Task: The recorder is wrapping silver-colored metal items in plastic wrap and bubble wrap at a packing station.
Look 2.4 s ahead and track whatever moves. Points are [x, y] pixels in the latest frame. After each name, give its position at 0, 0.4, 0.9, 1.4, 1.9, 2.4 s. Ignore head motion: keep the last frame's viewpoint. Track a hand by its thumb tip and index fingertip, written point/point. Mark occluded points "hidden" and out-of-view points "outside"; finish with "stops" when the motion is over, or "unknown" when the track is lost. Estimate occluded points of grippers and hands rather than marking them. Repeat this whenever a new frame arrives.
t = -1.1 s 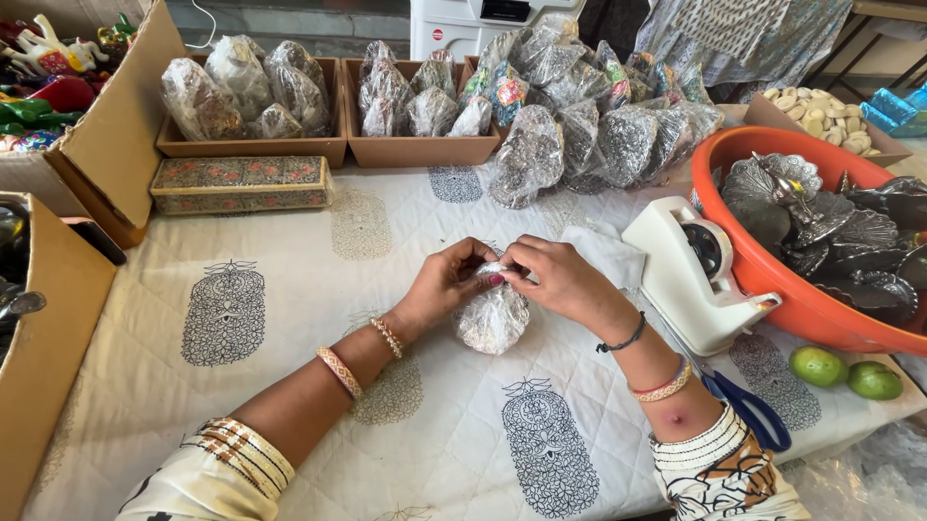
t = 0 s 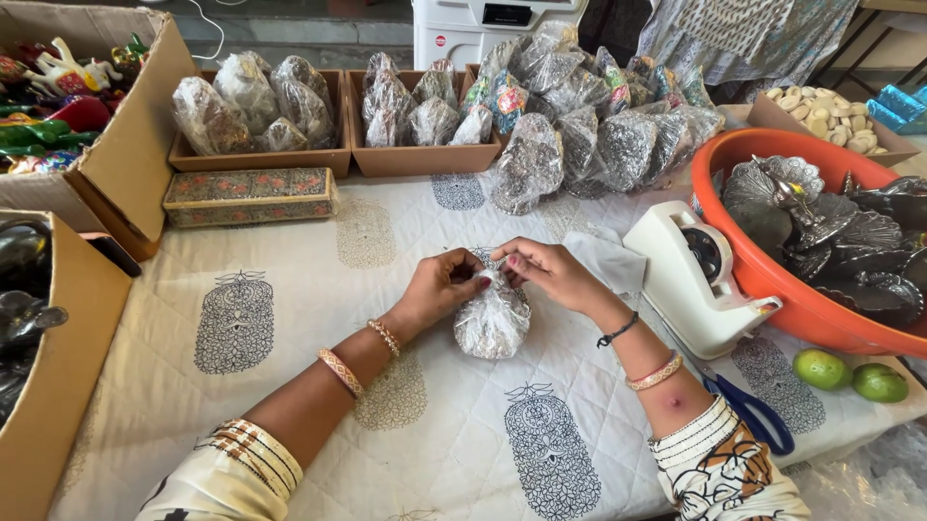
strip of clear tape: hidden hidden hidden hidden [746, 302] [766, 306]
right hand: [506, 268]/[499, 264] [508, 280]/[513, 277] [653, 252]/[663, 247] [764, 291]/[769, 286] [758, 295]/[766, 290] [785, 324]/[784, 312]

